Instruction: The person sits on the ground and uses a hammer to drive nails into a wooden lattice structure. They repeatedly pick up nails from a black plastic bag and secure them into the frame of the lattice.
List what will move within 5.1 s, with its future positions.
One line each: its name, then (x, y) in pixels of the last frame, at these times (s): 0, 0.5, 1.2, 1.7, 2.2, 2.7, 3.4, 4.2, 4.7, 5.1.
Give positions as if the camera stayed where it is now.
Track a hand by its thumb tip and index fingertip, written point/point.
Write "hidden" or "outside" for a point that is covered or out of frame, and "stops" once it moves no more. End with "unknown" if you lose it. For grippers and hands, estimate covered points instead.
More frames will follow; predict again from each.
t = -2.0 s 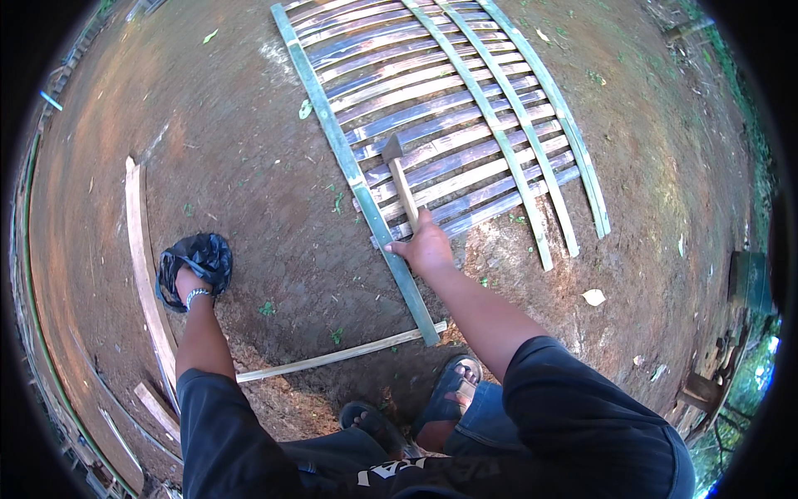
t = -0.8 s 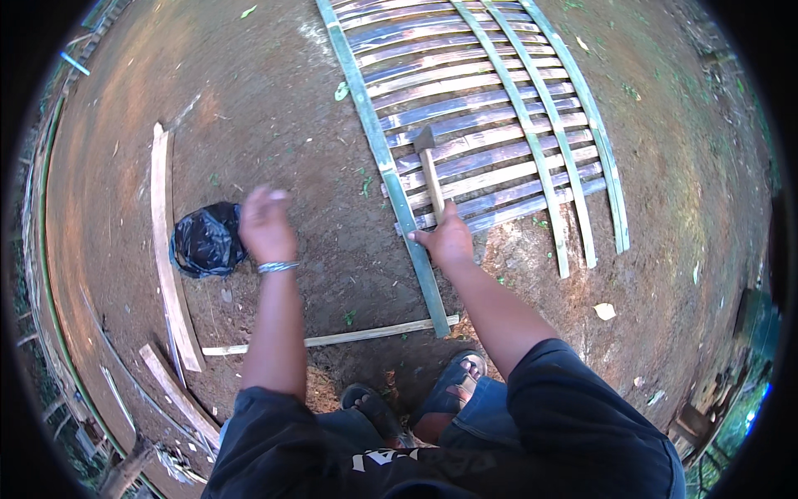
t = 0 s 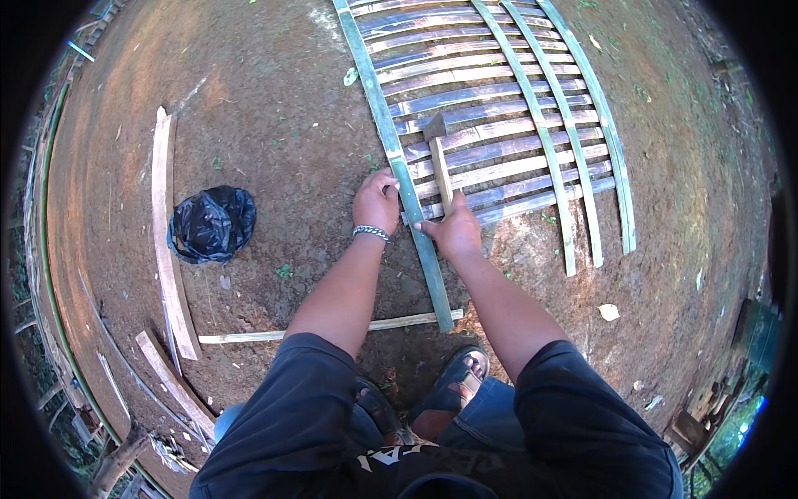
hatchet hammer with wooden handle: (440, 162) (440, 162) (438, 163) (438, 161) (440, 162) (437, 163) (438, 165) (457, 202) (446, 198) (441, 200)
small metal nail: hidden hidden hidden (395, 197) (402, 182) stops
left hand: (393, 186)/(392, 183) (392, 186)/(390, 183) (392, 187)/(392, 184) (392, 193)/(390, 186) (401, 186)/(398, 181) (401, 180)/(398, 179) (405, 184)/(403, 180) stops
right hand: (420, 227)/(453, 204) (419, 227)/(454, 201) (419, 228)/(453, 205) (420, 227)/(454, 203) (421, 228)/(454, 204) (422, 229)/(455, 201) (426, 228)/(456, 201) (465, 258)/(471, 228) (470, 242)/(467, 211) (469, 242)/(463, 212)

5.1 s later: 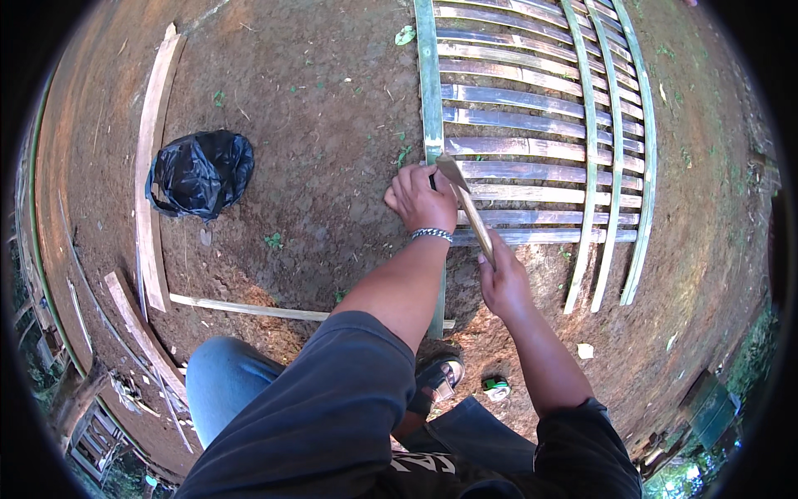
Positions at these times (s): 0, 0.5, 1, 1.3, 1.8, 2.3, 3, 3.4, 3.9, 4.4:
hatchet hammer with wooden handle: (469, 206) (478, 200) (473, 197) (475, 197) (484, 189) (472, 203) (471, 199) (472, 197) (493, 195) (522, 143)
left hand: (436, 178)/(431, 169) (439, 175)/(432, 167) (438, 176)/(432, 169) (438, 175)/(434, 169) (437, 174)/(432, 167) (432, 179)/(426, 167) (428, 183)/(419, 167) (429, 184)/(418, 169) (428, 182)/(418, 165) (427, 179)/(415, 160)
right hand: (485, 258)/(489, 227) (490, 254)/(494, 222) (490, 252)/(493, 221) (489, 247)/(493, 217) (479, 247)/(489, 220) (482, 256)/(489, 228) (486, 251)/(492, 223) (487, 247)/(489, 223) (490, 242)/(499, 217) (490, 188)/(500, 184)

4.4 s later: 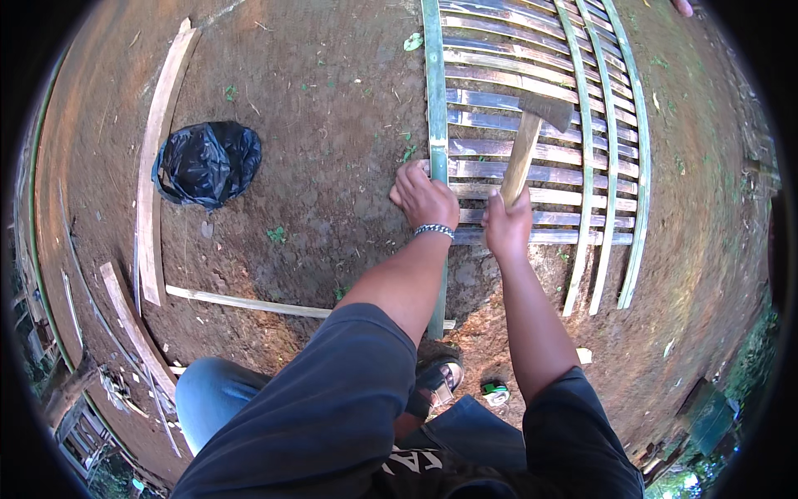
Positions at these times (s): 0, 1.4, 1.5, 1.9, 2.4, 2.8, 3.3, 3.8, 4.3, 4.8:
hatchet hammer with wooden handle: (522, 147) (485, 119) (486, 118) (486, 116) (486, 115) (490, 116) (492, 117) (487, 115) (475, 104) (468, 105)
left hand: (431, 180)/(420, 161) (442, 176)/(423, 153) (444, 177)/(425, 152) (441, 176)/(427, 154) (440, 177)/(431, 157) (444, 177)/(432, 159) (443, 177)/(430, 161) (443, 177)/(430, 164) (394, 182)/(379, 164) (222, 159)/(220, 160)
right hand: (492, 190)/(501, 187) (466, 172)/(478, 162) (467, 170)/(479, 160) (464, 167)/(482, 152) (464, 163)/(477, 151) (465, 163)/(474, 154) (466, 161)/(475, 152) (461, 161)/(473, 153) (441, 161)/(478, 145) (437, 160)/(476, 142)

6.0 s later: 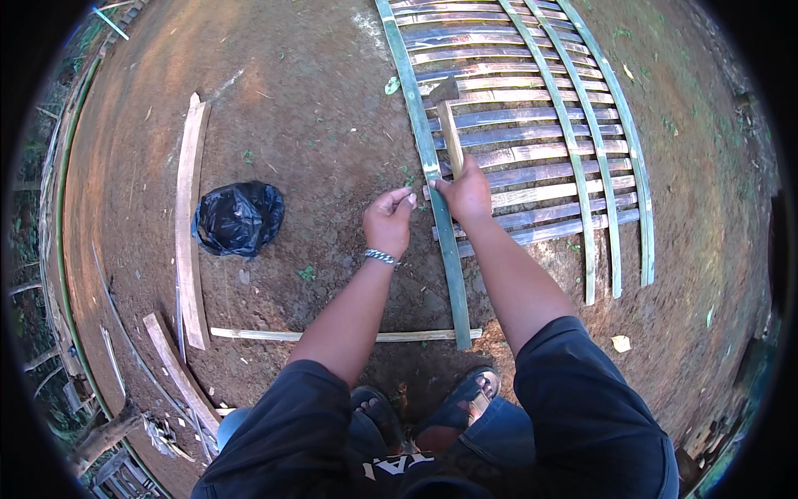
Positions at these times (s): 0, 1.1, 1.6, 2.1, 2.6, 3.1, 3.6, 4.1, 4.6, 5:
hatchet hammer with wooden handle: (450, 128) (465, 134) (478, 177) (468, 181) (472, 175) (483, 153) (465, 188) (475, 172) (517, 151) (524, 156)
small metal nail: (411, 193) (428, 175) (431, 174) (433, 173) (433, 173) hidden hidden hidden hidden hidden
left hand: (411, 196)/(408, 188) (431, 178)/(424, 174) (434, 177)/(428, 175) (435, 177)/(429, 174) (434, 178)/(429, 174) (436, 186)/(420, 169) (434, 197)/(426, 186) stops
right hand: (434, 185)/(462, 163) (453, 180)/(465, 169) (490, 223)/(493, 198) (502, 223)/(497, 194) (501, 221)/(498, 193) (503, 211)/(505, 182) (497, 231)/(494, 204) (503, 215)/(499, 186) (511, 204)/(513, 178) (507, 209)/(513, 185)

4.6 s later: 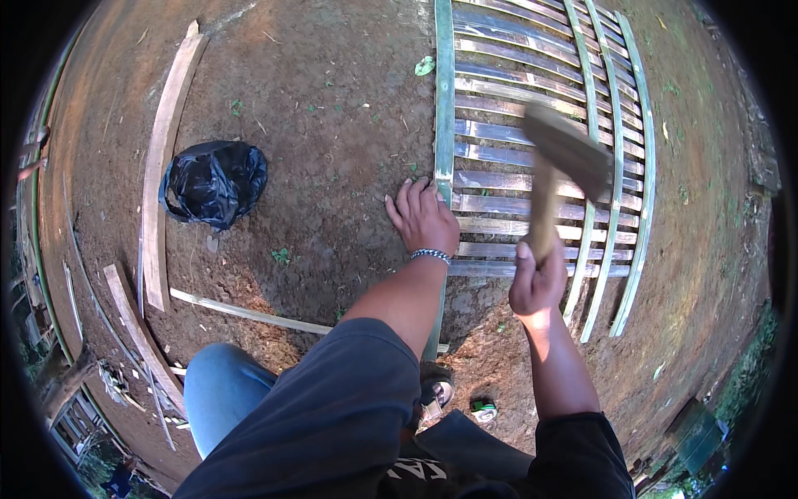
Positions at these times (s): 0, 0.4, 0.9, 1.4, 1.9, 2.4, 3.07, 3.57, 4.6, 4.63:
hatchet hammer with wooden handle: (546, 193) (550, 199) (498, 214) (553, 287) (532, 329) (568, 256) (540, 307) (525, 268) (501, 254) (499, 255)
left hand: (438, 198)/(434, 185) (438, 201)/(434, 188) (439, 200)/(433, 185) (434, 194)/(430, 178) (372, 254)/(370, 241) (167, 241)/(157, 237) (229, 186)/(230, 172) (249, 187)/(245, 186) (242, 190)/(245, 191) (240, 191)/(244, 191)
right hand: (521, 245)/(532, 221) (515, 247)/(528, 224) (491, 254)/(500, 235) (544, 340)/(555, 324) (520, 369)/(530, 353) (574, 299)/(576, 287) (548, 354)/(550, 344) (530, 320)/(536, 301) (503, 314)/(513, 287) (502, 314)/(511, 287)

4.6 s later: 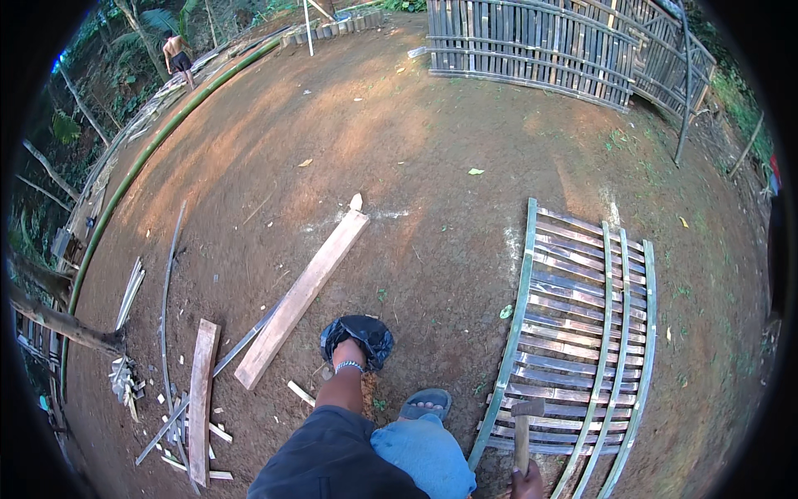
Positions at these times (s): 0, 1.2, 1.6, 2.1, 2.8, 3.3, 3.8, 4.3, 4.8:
hatchet hammer with wooden handle: (521, 435) (609, 404) (573, 410) (551, 391) (518, 355) (516, 352) (546, 356) stops
small metal nail: hidden (331, 326) (360, 313) hidden hidden hidden (488, 387) (503, 380) (503, 377)
left hand: (357, 347)/(357, 347) (331, 322)/(328, 314) (359, 311)/(360, 303) (448, 362)/(455, 353) (491, 382)/(490, 365) (493, 382)/(491, 369) (488, 387)/(485, 385) (501, 382)/(500, 381) (503, 376)/(500, 375)
right hand: (515, 471)/(525, 457) (593, 436)/(594, 434) (561, 441)/(562, 440) (546, 422)/(549, 415) (517, 384)/(527, 374) (514, 382)/(524, 374) (528, 381)/(538, 378) stops

